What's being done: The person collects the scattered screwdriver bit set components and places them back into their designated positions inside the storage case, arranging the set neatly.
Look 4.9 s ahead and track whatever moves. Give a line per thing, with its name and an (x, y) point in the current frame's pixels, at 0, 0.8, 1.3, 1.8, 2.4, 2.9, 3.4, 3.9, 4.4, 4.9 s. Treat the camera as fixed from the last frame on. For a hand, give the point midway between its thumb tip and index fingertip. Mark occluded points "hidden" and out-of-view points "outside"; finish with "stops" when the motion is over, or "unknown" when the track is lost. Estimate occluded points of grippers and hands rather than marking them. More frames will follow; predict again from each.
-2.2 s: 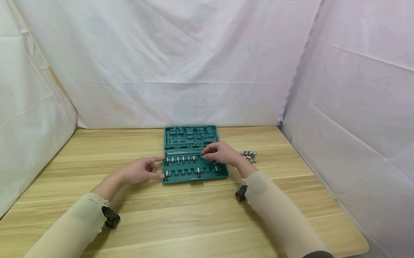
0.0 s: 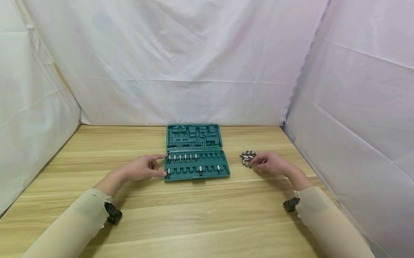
silver and black bit socket: (251, 166) (252, 171) (244, 164) (229, 156) (215, 152) (203, 152) (201, 155) stops
right hand: (254, 168) (253, 172) (245, 164) (230, 156) (215, 152) (203, 154) stops

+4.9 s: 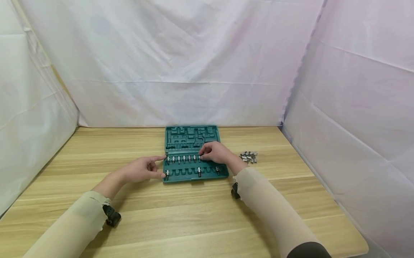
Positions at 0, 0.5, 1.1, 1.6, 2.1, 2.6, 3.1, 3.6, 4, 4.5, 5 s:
silver and black bit socket: hidden hidden hidden hidden (252, 161) (250, 164) (248, 169) (242, 164) (235, 157) (226, 155) (213, 154)
right hand: (200, 157) (201, 156) (222, 151) (246, 157) (253, 163) (249, 167) (250, 170) (243, 165) (235, 157) (226, 154) (213, 155)

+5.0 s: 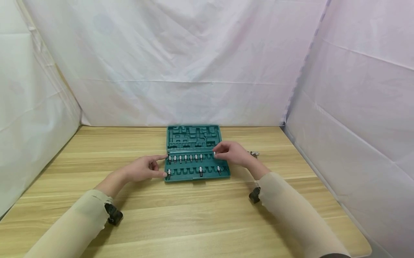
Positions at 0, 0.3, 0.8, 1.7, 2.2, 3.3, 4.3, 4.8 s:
silver and black bit socket: (215, 154) (207, 154) stops
right hand: (214, 155) (207, 155) (206, 156) (207, 157) (207, 157) (208, 156) (241, 152) (257, 157)

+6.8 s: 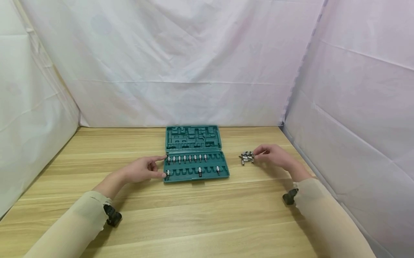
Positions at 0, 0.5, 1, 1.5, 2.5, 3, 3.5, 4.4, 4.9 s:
silver and black bit socket: (253, 156) (242, 150) (230, 151) (218, 153) (210, 156) stops
right hand: (255, 157) (243, 148) (230, 151) (218, 154) (209, 156) (211, 157) (211, 157) (218, 153) (240, 149)

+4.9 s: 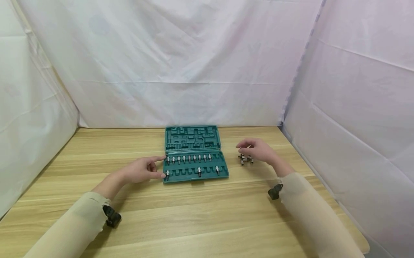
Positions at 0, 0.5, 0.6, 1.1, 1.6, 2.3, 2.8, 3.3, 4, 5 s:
silver and black bit socket: (255, 153) (255, 153) (255, 153) (255, 153) (256, 154) (261, 154) (250, 149) (239, 146) (227, 146) (217, 153)
right hand: (239, 149) (257, 151) (258, 152) (258, 154) (258, 155) (265, 153) (253, 147) (239, 145) (227, 146) (217, 153)

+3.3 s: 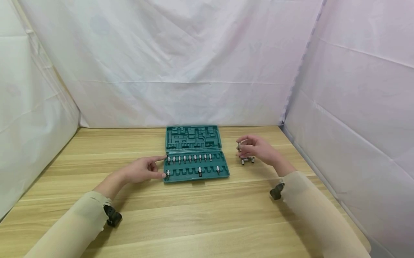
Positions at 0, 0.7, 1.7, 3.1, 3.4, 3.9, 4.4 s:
silver and black bit socket: (239, 146) (228, 146) (218, 152) (215, 156) stops
right hand: (239, 145) (227, 146) (217, 153) (216, 155) stops

